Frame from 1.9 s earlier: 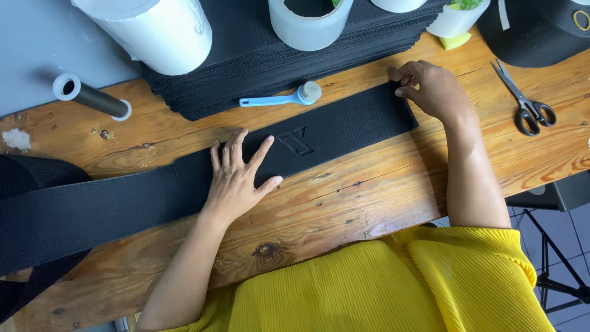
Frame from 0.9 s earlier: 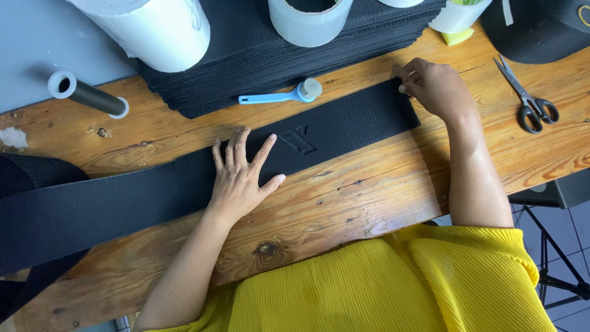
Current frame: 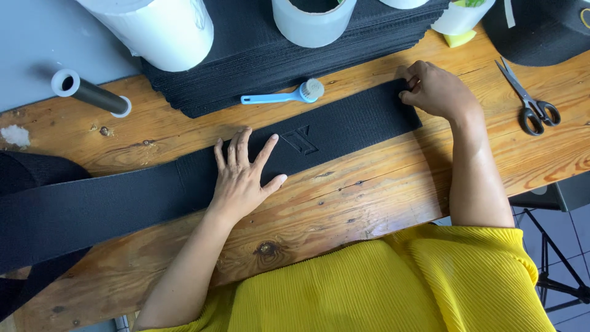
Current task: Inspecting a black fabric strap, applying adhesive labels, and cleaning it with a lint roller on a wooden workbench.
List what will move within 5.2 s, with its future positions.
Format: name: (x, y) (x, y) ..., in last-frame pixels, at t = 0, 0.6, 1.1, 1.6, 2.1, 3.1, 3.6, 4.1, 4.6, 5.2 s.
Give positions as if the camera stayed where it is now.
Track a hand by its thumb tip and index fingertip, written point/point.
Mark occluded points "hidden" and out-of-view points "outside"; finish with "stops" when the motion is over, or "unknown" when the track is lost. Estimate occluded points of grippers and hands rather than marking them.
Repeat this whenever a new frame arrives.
right hand: (407, 96)/(412, 88) (415, 88)/(418, 75) (414, 92)/(417, 79) (414, 92)/(413, 78) (418, 93)/(409, 91) (420, 92)/(405, 88) (425, 88)/(409, 85) (421, 103)/(398, 90) (419, 97)/(403, 92) (416, 93)/(409, 79)

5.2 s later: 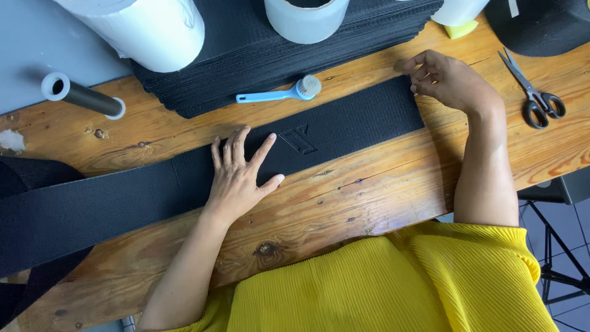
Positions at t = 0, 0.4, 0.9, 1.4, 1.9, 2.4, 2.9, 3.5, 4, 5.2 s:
right hand: (416, 87)/(409, 73) (410, 80)/(403, 76) (409, 81)/(401, 76) (410, 83)/(400, 79) (412, 82)/(402, 78) (412, 82)/(405, 81) (409, 84)/(404, 80) (416, 82)/(412, 80) (418, 79)/(406, 84) (415, 93)/(401, 85)

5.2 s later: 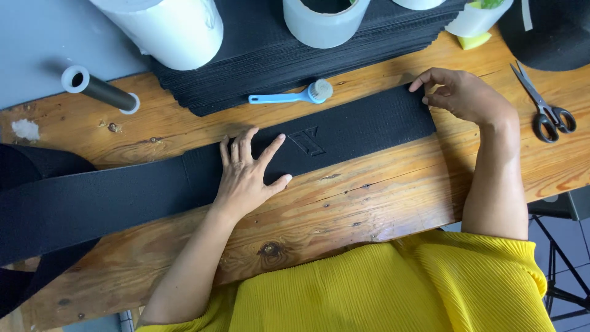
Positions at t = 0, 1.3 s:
right hand: (426, 100)/(412, 91) (422, 88)/(421, 86)

